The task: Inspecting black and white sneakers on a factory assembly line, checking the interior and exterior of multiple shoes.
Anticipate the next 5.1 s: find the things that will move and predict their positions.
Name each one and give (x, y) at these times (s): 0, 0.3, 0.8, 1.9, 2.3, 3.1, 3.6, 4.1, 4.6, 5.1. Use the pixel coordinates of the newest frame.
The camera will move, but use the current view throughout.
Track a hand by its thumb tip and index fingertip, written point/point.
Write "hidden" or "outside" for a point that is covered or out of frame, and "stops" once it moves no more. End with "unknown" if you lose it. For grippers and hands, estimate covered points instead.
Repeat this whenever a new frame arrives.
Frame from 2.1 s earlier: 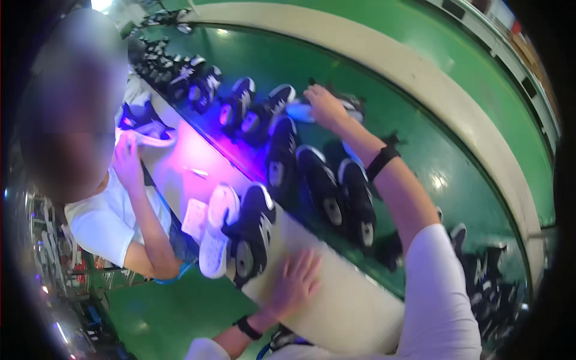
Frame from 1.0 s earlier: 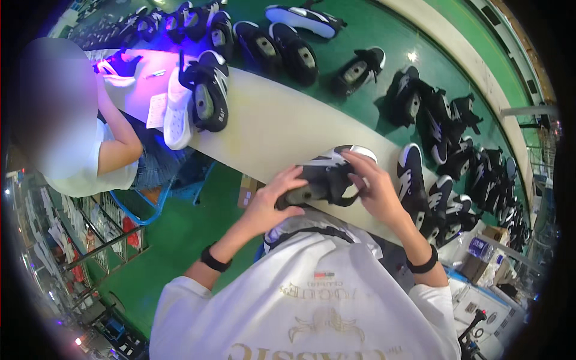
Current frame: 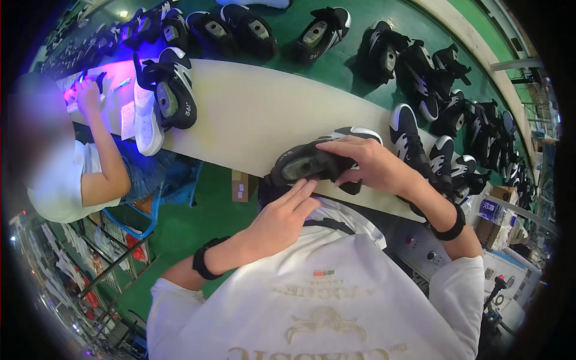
black and white sneaker: (322, 162) (327, 157) (326, 162) (338, 46) stops
black and white sneaker: (256, 3) (256, 3) (256, 3) outside (236, 5) (324, 149) (331, 140) (325, 150) (323, 151) (331, 154)
left hand: (303, 208)/(310, 200) (307, 204)/(316, 195) (320, 176)/(318, 165) outside (274, 9)/outside (289, 206)/(306, 192) (315, 168)/(314, 137) (316, 148)/(318, 129) (315, 198)/(318, 190) (324, 187)/(320, 156)
right hand: (342, 184)/(318, 144) (331, 180)/(315, 144) (356, 189)/(338, 165) (438, 174)/(445, 176) (404, 192)/(414, 187) (355, 156)/(352, 134) (318, 140)/(312, 116) (359, 138)/(354, 127) (355, 174)/(334, 139) (327, 174)/(324, 148)

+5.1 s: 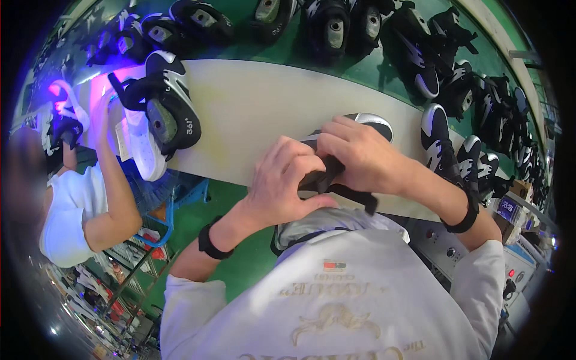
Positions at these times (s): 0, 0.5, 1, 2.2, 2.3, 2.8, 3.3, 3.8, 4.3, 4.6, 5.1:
black and white sneaker: (333, 157) (341, 147) (329, 147) outside stops
black and white sneaker: (273, 16) (273, 16) (273, 16) (273, 16) outside outside (356, 151) (357, 160) (356, 154) (361, 165) (373, 157)
left hand: (326, 196)/(318, 166) (321, 173)/(315, 162) (325, 171)/(318, 163) outside outside outside (343, 180)/(338, 146) (356, 160)/(351, 136) (347, 174)/(346, 134) (339, 166)/(346, 143) (346, 191)/(347, 184)
right hand: (329, 180)/(324, 152) (383, 201)/(366, 186) (300, 132)/(311, 128) (381, 125)/(368, 108) (408, 165)/(395, 151) (442, 155)/(433, 147) (352, 179)/(349, 143) (387, 170)/(370, 155) (369, 165)/(355, 156) (376, 168)/(362, 162) (377, 184)/(364, 151)

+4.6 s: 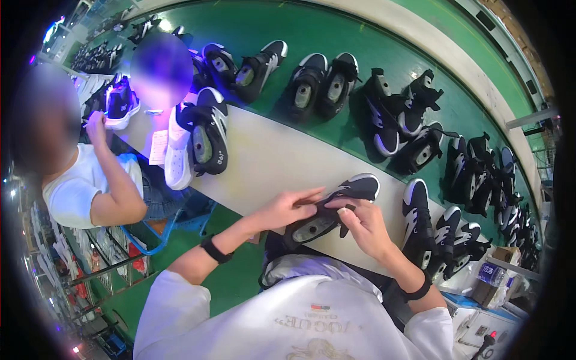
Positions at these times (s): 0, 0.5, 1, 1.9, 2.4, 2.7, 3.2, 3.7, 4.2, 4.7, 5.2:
black and white sneaker: (331, 211) (337, 204) (345, 208) (320, 218) (301, 201) (317, 61) stops
black and white sneaker: (339, 84) (339, 84) (339, 84) (339, 84) (339, 80) (351, 197) (334, 221) (351, 205) (340, 225) (342, 221) (349, 223)
left hand: (315, 212)/(324, 195) (313, 227)/(315, 222) (327, 241)/(333, 228) (297, 190)/(296, 182) (291, 229)/(284, 213) (330, 165)/(322, 132) (321, 200)/(326, 194) (327, 238)/(332, 201) (321, 210)/(319, 206) (325, 268)/(340, 259) (334, 266)/(343, 247)
right hand: (339, 211)/(331, 207) (340, 225)/(334, 199) (342, 224)/(336, 199) (328, 215)/(322, 199) (344, 81)/(343, 85) (349, 228)/(365, 206) (335, 244)/(340, 218) (331, 220)/(323, 222) (339, 241)/(336, 220) (354, 242)/(338, 213) (350, 243)/(342, 219)

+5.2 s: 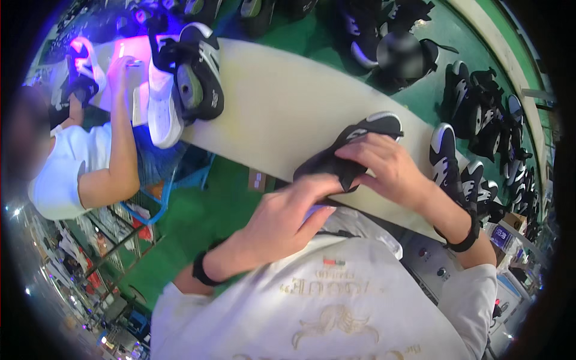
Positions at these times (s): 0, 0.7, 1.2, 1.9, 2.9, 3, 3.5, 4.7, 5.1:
black and white sneaker: (347, 155) (292, 147) (234, 96) (179, 4) stops
black and white sneaker: (360, 31) (360, 31) (333, 18) (341, 139) (295, 137) (296, 138) (299, 130) (243, 51) (233, 21)
black and white sneaker: (405, 63) (405, 63) (405, 63) (405, 63) (405, 63) (405, 63) (405, 63) (405, 63) (306, 26)
left hand: (332, 211)/(341, 187) (310, 126)/(297, 113) (231, 137)/(213, 123) (324, 129)/(336, 113) (272, 194)/(282, 185) (270, 192)/(277, 185) (286, 149)/(281, 134) (233, 68)/(217, 57) (309, 32)/(293, 18)
right hand: (349, 182)/(337, 152) (330, 118)/(327, 122) (317, 26)/(345, 16) (346, 147)/(337, 114) (306, 156)/(288, 120) (301, 158)/(287, 125) (326, 158)/(300, 135) (354, 49)/(356, 39) (347, 94)/(352, 79)

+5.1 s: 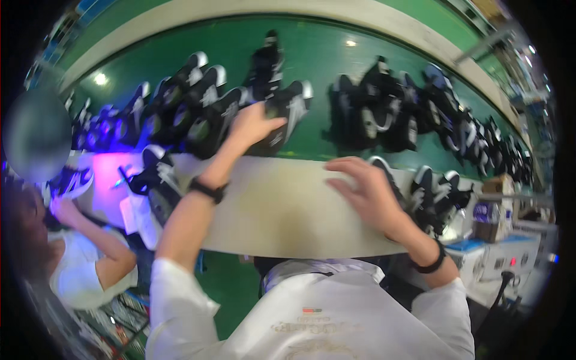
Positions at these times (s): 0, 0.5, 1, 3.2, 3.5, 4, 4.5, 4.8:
black and white sneaker: (279, 117) (309, 211) (301, 206) (189, 117) stops
black and white sneaker: (265, 70) (265, 70) (265, 70) (265, 70) (252, 72) (279, 218) (288, 229) (283, 228)
left hand: (283, 123)/(266, 108) (283, 239)/(270, 207) (274, 234)/(268, 208) (211, 127)/(203, 108) (270, 215)/(255, 193) (256, 207)/(260, 193) (287, 223)/(288, 209) (279, 205)/(272, 204)
right hand: (328, 184)/(329, 169) (273, 234)/(277, 210) (257, 195)/(259, 201) (249, 88)/(266, 66) (243, 81)/(272, 72) (320, 222)/(291, 191) (328, 224)/(299, 209) (329, 223)/(299, 210)

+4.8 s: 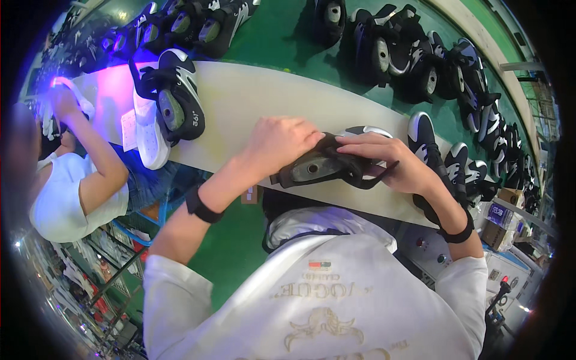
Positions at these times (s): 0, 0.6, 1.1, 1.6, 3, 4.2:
black and white sneaker: (331, 162) (332, 158) (339, 154) (345, 154) (277, 2) (277, 2)
black and white sneaker: (372, 49) (372, 49) (372, 49) (372, 49) (359, 154) (351, 170)
left hand: (317, 141)/(308, 137) (314, 210)/(316, 207) (328, 183)/(327, 173) (324, 177)/(318, 174) (332, 193)/(333, 137) (328, 150)/(327, 148)
right hand: (368, 173)/(343, 149) (342, 185)/(331, 157) (382, 205)/(365, 196) (310, 130)/(311, 128) (345, 194)/(345, 156) (355, 193)/(349, 163)

